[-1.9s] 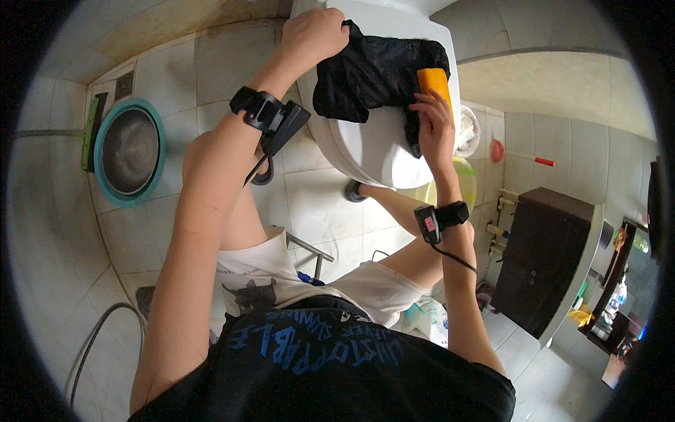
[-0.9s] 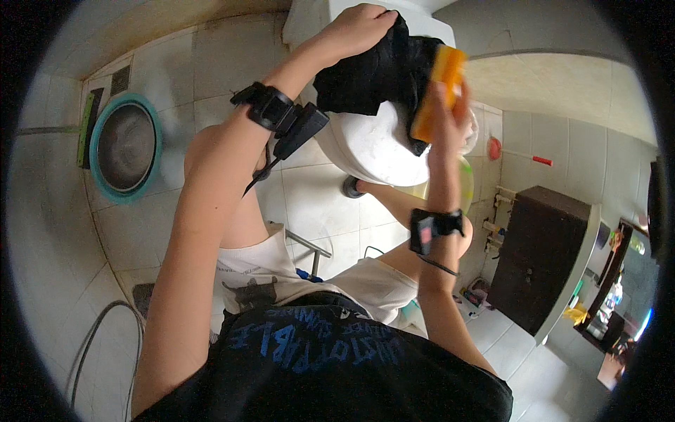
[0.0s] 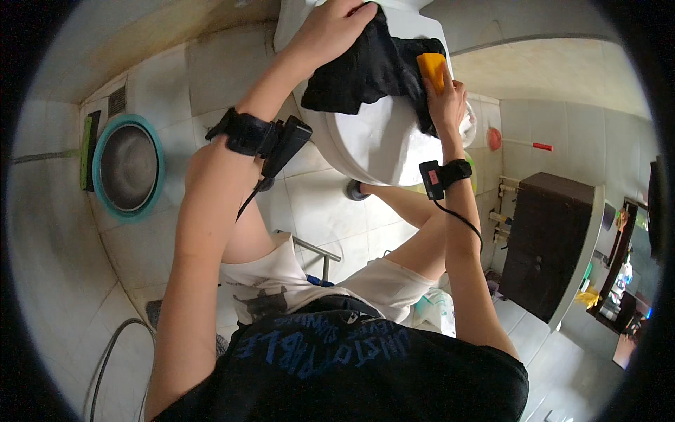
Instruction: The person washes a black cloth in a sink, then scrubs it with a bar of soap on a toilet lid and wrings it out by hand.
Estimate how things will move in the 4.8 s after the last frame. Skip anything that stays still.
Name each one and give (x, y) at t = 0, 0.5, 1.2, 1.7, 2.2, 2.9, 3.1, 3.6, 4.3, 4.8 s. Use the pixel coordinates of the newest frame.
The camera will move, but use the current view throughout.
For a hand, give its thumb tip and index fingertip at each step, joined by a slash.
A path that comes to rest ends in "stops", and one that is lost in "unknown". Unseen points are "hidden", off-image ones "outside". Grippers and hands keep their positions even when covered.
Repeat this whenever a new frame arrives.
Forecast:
black cloth: (373, 68) (360, 70) (377, 69) (371, 58) (398, 93) (399, 81) (361, 70) (394, 78) (398, 81) (370, 100)
orange bar of soap: (432, 72) (385, 70) (482, 110) (486, 151) (494, 152) (369, 89) (391, 78) (468, 108) (478, 122) (406, 86)
left hand: (371, 7)/(362, 12) outside (394, 93)/(411, 68) (420, 86)/(419, 75) (419, 57)/(407, 35) (355, 48)/(350, 42) (349, 36)/(345, 30) (373, 56)/(373, 33) (392, 53)/(391, 63) (373, 52)/(369, 61)
right hand: (427, 81)/(445, 65) (381, 85)/(405, 57) (499, 108)/(486, 97) (502, 148)/(490, 137) (509, 149)/(500, 138) (358, 109)/(379, 77) (384, 97)/(405, 71) (472, 106)/(482, 98) (482, 114)/(486, 105) (399, 100)/(424, 80)

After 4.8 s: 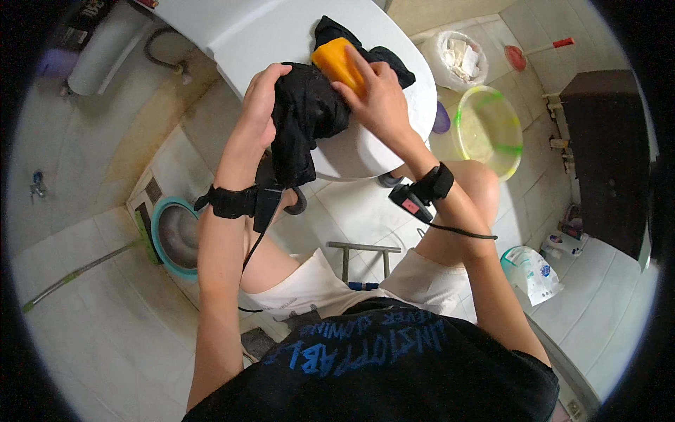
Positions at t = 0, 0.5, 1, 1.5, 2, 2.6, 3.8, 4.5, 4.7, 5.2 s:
black cloth: (314, 103) (328, 87) (327, 81) (294, 75) (326, 81) (324, 60) (230, 85) (237, 2) outside (325, 71)
orange bar of soap: (340, 66) (436, 51) (377, 58) (390, 37) (421, 52) (437, 56) (397, 59) (412, 46) (434, 47) (407, 55)
left hand: (280, 63)/(292, 69) (296, 69)/(288, 51) (300, 48)/(295, 49) (202, 38)/(218, 31) (334, 75)/(300, 34) (297, 41)/(303, 29) (167, 65)/(191, 41) unknown
right hand: (342, 85)/(355, 48) (425, 57)/(447, 37) (363, 78)/(384, 45) (386, 50)/(411, 26) (414, 41)/(426, 30) (433, 44)/(440, 33) (391, 72)/(410, 46) (410, 38)/(421, 23) (435, 38)/(443, 23) (390, 52)/(408, 31)

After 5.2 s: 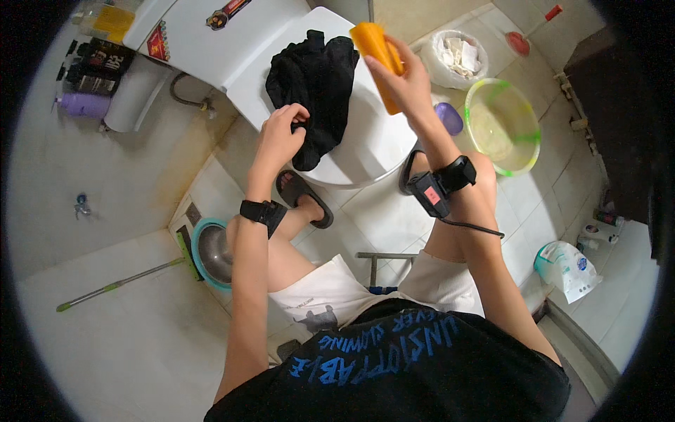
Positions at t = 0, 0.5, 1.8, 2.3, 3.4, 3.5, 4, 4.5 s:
black cloth: (314, 93) (303, 85) (292, 101) (313, 78) (332, 104) (343, 112) (332, 108) (316, 111)
orange bar of soap: (378, 63) (336, 85) (382, 66) (412, 54) (414, 53) (410, 57) (411, 56) (383, 64)
left hand: (296, 125)/(302, 112) (333, 135)/(331, 117) (254, 87)/(256, 82) (317, 92)/(308, 80) (348, 109)/(343, 103) (326, 88)/(318, 79) (260, 65)/(269, 58) (275, 91)/(297, 83)
right hand: (359, 65)/(376, 40) (328, 99)/(340, 66) (374, 72)/(389, 42) (392, 54)/(416, 28) (399, 50)/(418, 28) (392, 53)/(411, 28) (395, 51)/(417, 27) (374, 58)/(386, 33)

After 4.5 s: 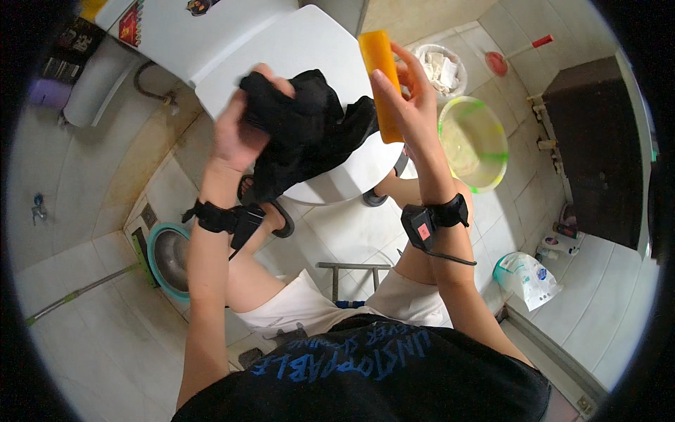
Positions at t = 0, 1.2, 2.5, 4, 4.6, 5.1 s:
black cloth: (306, 127) (326, 155) (321, 137) (333, 115) (296, 118) (281, 133)
orange bar of soap: (382, 82) (398, 96) (383, 87) (406, 82) (380, 85) (314, 94)
left hand: (264, 99)/(289, 91) (350, 115)/(359, 99) (285, 119)/(271, 117) (325, 146)/(328, 132) (252, 79)/(277, 81) (240, 86)/(268, 92)
right hand: (376, 75)/(390, 49) (393, 80)/(400, 60) (370, 103)/(385, 70) (391, 74)/(413, 54) (359, 78)/(370, 53) (311, 103)/(327, 70)

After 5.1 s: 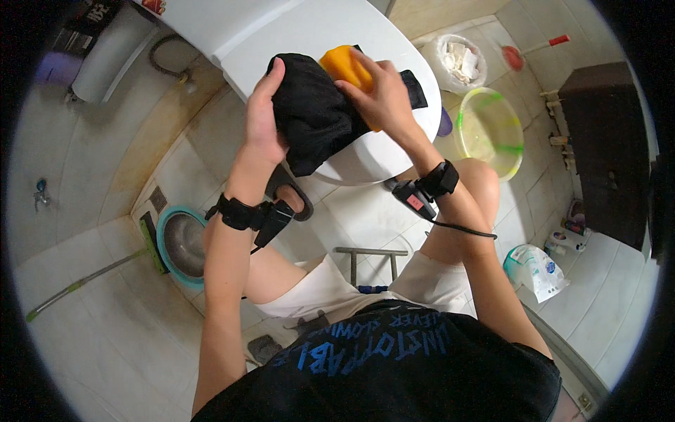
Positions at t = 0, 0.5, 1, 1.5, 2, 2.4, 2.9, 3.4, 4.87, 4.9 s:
black cloth: (320, 109) (339, 109) (327, 96) (328, 111) (338, 95) (339, 94) (348, 102) (349, 102) (313, 124) (308, 121)
orange bar of soap: (349, 74) (409, 63) (397, 54) (321, 64) (357, 36) (376, 28) (390, 47) (431, 44) (312, 80) (315, 77)
left hand: (279, 58)/(306, 67) (329, 95)/(321, 71) (295, 59)/(270, 50) (300, 128)/(290, 78) (303, 130)/(299, 78) (307, 119)/(296, 77) (343, 76)/(333, 62) (349, 103)/(337, 101) (268, 29)/(287, 23) (266, 29)/(283, 21)
right hand: (347, 82)/(362, 50) (390, 62)/(414, 35) (376, 52)/(400, 23) (330, 77)/(324, 44) (359, 48)/(354, 19) (371, 40)/(376, 11) (377, 41)/(383, 24) (423, 28)/(431, 17) (325, 103)/(308, 57) (329, 95)/(316, 49)

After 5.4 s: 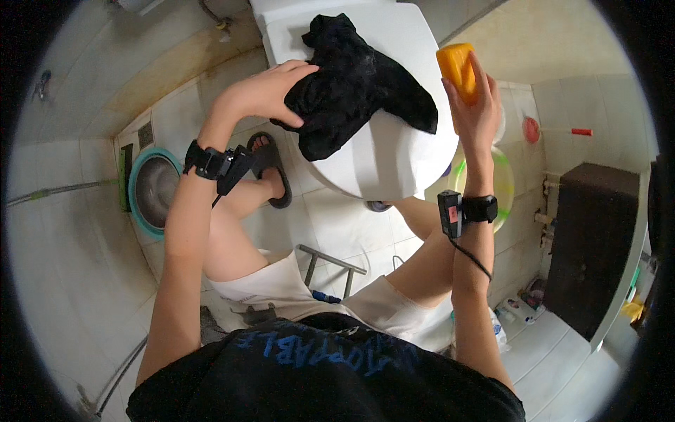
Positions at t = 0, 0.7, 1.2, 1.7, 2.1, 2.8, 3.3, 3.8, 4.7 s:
black cloth: (350, 87) (350, 95) (340, 56) (378, 79) (372, 78) (363, 82) (345, 70) (354, 51) (367, 116)
orange bar of soap: (459, 73) (386, 67) (357, 91) (474, 89) (414, 85) (438, 75) (444, 77) (471, 74) (408, 78)
left hand: (296, 121)/(316, 67) (317, 47)/(332, 39) (300, 6)/(323, 5) (361, 84)/(376, 61) (369, 27)/(372, 33) (358, 80)/(375, 48) (338, 6)/(351, 13) outside (349, 39)/(356, 56)
right hand: (442, 79)/(467, 53) (361, 80)/(393, 38) (361, 105)/(379, 67) (462, 75)/(482, 60) (400, 88)/(426, 63) (425, 72)/(453, 52) (434, 64)/(464, 45) (484, 60)/(494, 50) (388, 89)/(416, 55)

